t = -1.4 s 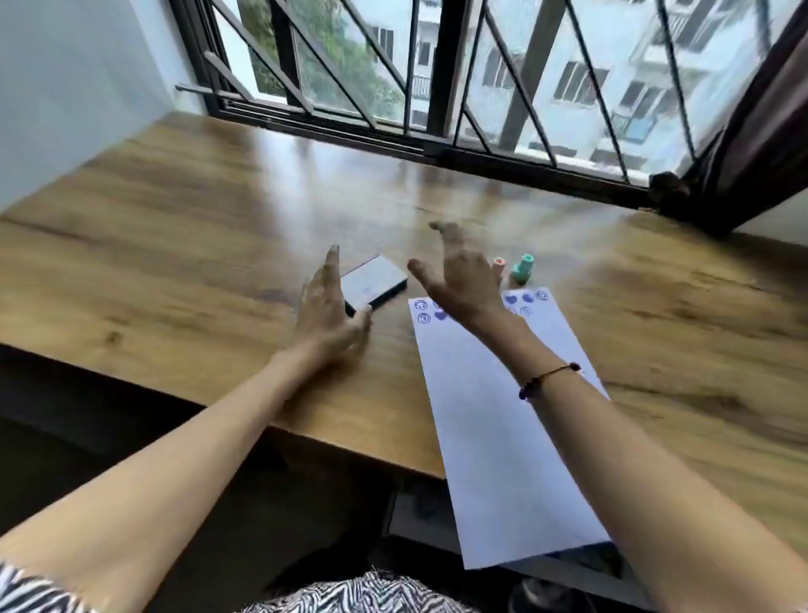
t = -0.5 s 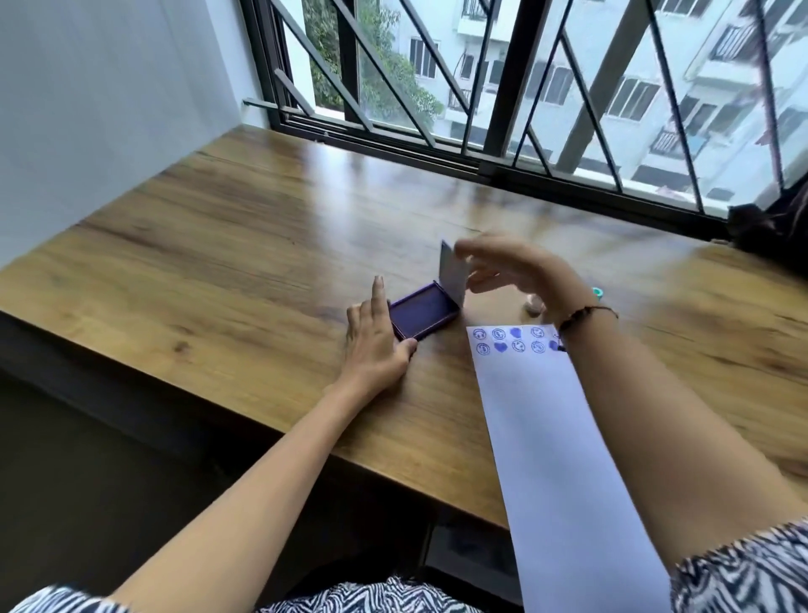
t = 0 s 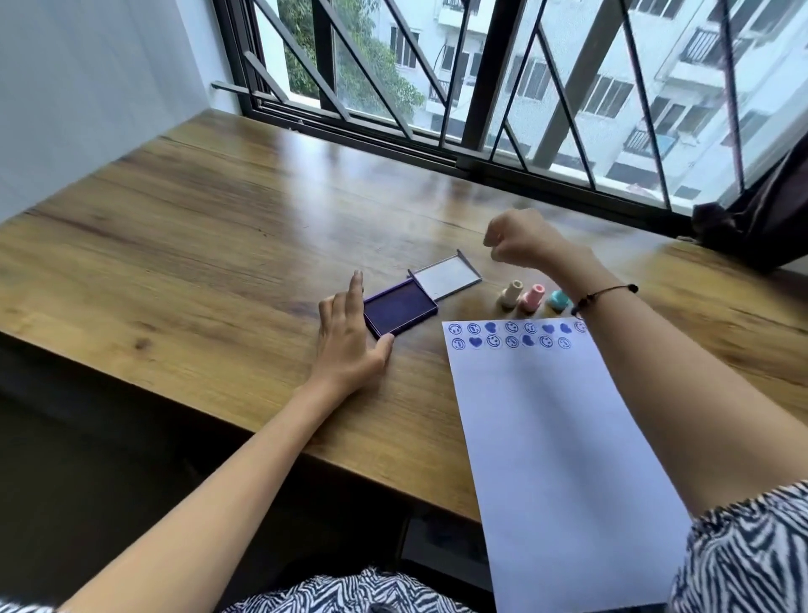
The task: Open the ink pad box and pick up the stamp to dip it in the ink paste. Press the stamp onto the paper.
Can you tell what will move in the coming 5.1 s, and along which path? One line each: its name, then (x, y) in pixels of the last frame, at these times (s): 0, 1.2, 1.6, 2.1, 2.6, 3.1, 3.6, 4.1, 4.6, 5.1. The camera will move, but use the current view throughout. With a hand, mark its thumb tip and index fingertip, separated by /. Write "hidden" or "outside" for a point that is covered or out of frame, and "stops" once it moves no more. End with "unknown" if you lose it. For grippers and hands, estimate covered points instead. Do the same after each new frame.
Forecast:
beige stamp: (510, 296) (384, 301) (391, 310) (495, 322) (603, 335) (582, 339) (594, 339) (608, 339) (625, 339) (574, 349)
cream stamp cap: hidden (358, 311) (364, 311) (373, 310) (565, 356) (556, 360) (554, 362) (556, 361) (559, 354) (555, 346)
left hand: (390, 331)/(353, 266) (365, 314)/(370, 305) (369, 318)/(371, 305) (380, 319)/(382, 305) (565, 366)/(564, 355) (558, 367)/(555, 356) (554, 367)/(554, 356) (557, 369)/(555, 356) (561, 365)/(561, 358) (557, 344)/(562, 350)
right hand: (500, 249)/(484, 246) (386, 302)/(378, 297) (402, 299)/(394, 298) (397, 300)/(395, 300) (594, 337)/(592, 328) (585, 336)/(580, 328) (588, 335)/(574, 330) (589, 337)/(575, 332) (607, 340)/(620, 332) (561, 344)/(567, 342)

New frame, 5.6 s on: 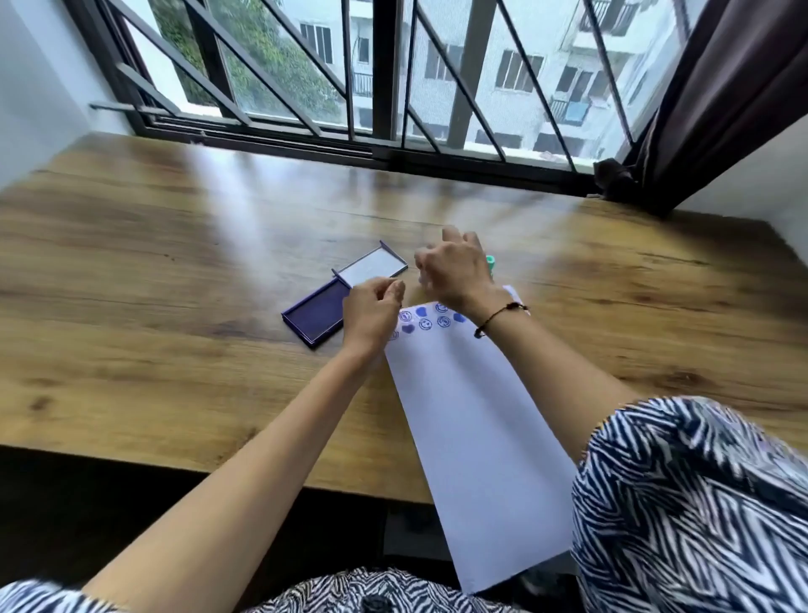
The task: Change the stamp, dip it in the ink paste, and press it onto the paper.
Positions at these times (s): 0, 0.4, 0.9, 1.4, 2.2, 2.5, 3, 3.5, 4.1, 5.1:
beige stamp: (452, 288) (427, 269) stops
pink stamp: (450, 275) (443, 275) (433, 276) (355, 288) hidden hidden (402, 335) (401, 344) (399, 341) (415, 350)
pink stamp cap: hidden hidden hidden (332, 299) (288, 313) (327, 321) (411, 373) (412, 377) (408, 376) (404, 356)
left hand: (399, 281)/(405, 296) (405, 285)/(415, 295) (417, 287)/(418, 280) (337, 299)/(344, 307) (288, 310)/(293, 311) (329, 325)/(329, 321) (409, 379)/(408, 372) (410, 378)/(407, 377) (407, 376)/(404, 375) (405, 354)/(411, 351)
right hand: (431, 267)/(426, 266) (448, 259)/(444, 245) (427, 277)/(430, 269) (354, 287)/(350, 280) (331, 302)/(319, 301) (332, 295)/(320, 294) (402, 333)/(401, 329) (392, 335)/(395, 327) (400, 345)/(394, 338) (405, 349)/(413, 343)

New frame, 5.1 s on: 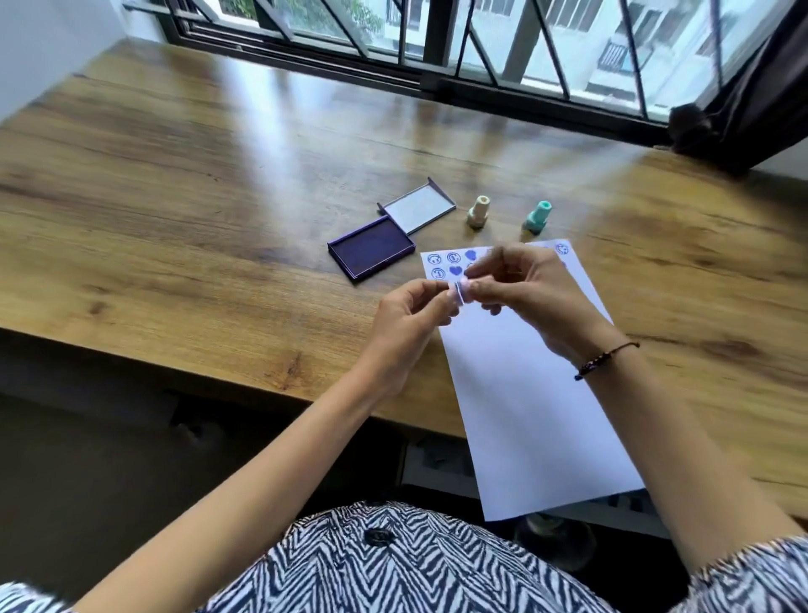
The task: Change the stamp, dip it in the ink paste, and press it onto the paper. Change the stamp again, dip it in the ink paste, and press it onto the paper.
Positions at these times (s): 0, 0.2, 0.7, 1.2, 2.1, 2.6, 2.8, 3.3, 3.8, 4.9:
pink stamp: (470, 288) (470, 290) (464, 227) stops
teal stamp: (538, 216) (538, 216) (538, 216) (509, 226) (442, 250) (367, 233) (364, 240) (429, 225) (471, 273) (455, 285)
teal stamp cap: hidden hidden hidden hidden (431, 254) (348, 267) (351, 268) (410, 271) (444, 291) (441, 298)
left hand: (457, 291)/(462, 290) (461, 290)/(468, 290) (436, 246)/(445, 256) (449, 243)/(458, 254) (429, 249)/(435, 250) (341, 253)/(352, 264) (346, 255)/(355, 261) (405, 265)/(420, 266) (437, 280)/(449, 292) (432, 277)/(446, 289)
right hand: (459, 286)/(469, 280) (459, 286)/(469, 281) (462, 219)/(459, 215) (493, 194)/(488, 185) (439, 251)/(434, 241) (377, 230)/(361, 225) (373, 237)/(361, 233) (426, 226)/(423, 213) (472, 273)/(469, 266) (444, 287)/(455, 271)

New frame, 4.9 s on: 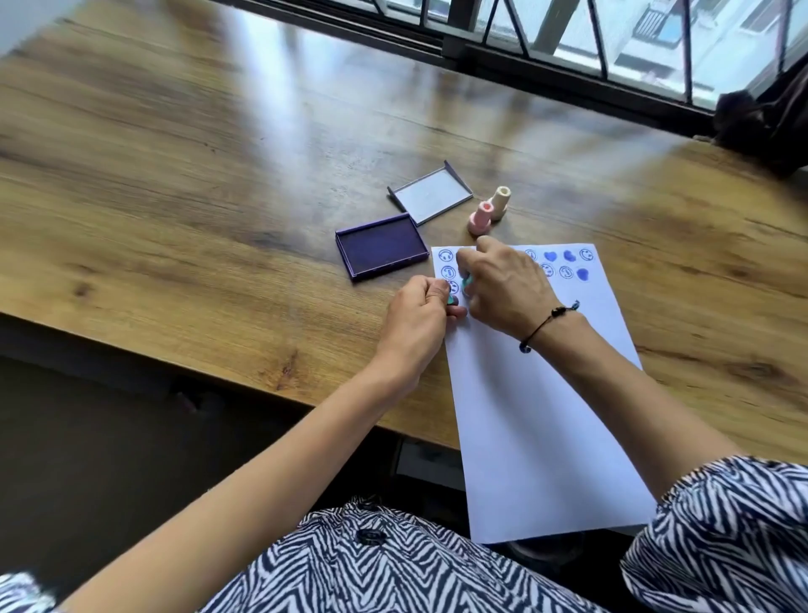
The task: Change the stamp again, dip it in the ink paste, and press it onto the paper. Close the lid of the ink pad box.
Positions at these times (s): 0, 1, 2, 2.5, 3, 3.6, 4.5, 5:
ink pad lid: (432, 193) (432, 193) (432, 193) (432, 193) (432, 193) (432, 193) (436, 166) (397, 195)
teal stamp: (467, 286) (502, 269) (513, 249) (509, 247) (514, 236) (525, 204) stops
teal stamp cap: (451, 300) (472, 286) (505, 247) (501, 245) (506, 232) (523, 204) hidden hidden
left hand: (442, 276)/(457, 290) (473, 277)/(481, 287) (504, 237)/(513, 251) (497, 230)/(520, 252) (506, 224)/(521, 234) (470, 193)/(462, 207) (440, 191)/(422, 121) (410, 228)/(379, 146)
right hand: (455, 286)/(467, 269) (499, 276)/(506, 268) (511, 245)/(521, 234) (511, 248)/(512, 234) (522, 233)/(521, 221) (540, 200)/(532, 190) (474, 115)/(450, 172) (398, 172)/(378, 198)

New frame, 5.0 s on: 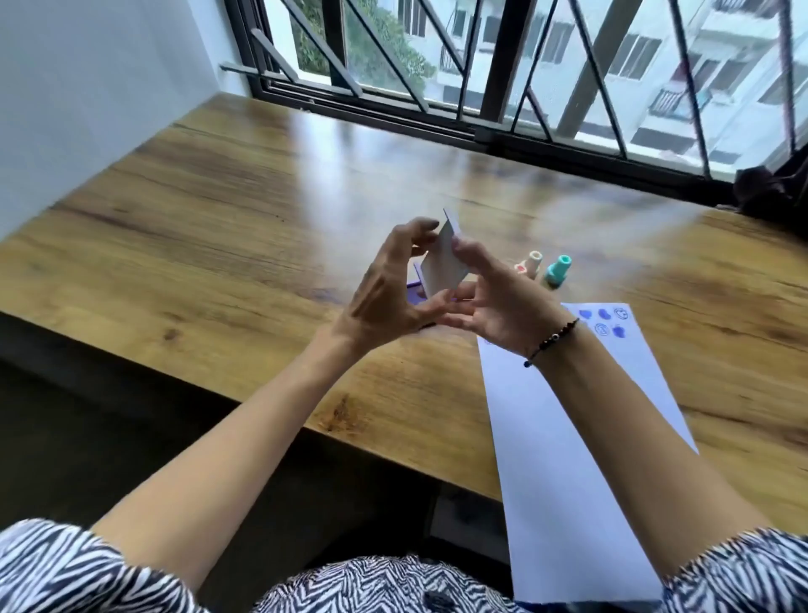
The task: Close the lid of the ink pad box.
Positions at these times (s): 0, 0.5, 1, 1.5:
ink pad lid: (442, 259) (423, 306) stops
left hand: (455, 287)/(430, 220) (403, 332)/(369, 257) stops
right hand: (446, 241)/(427, 261) (398, 322)/(451, 288) (389, 315)/(446, 277) (391, 311)/(449, 279)

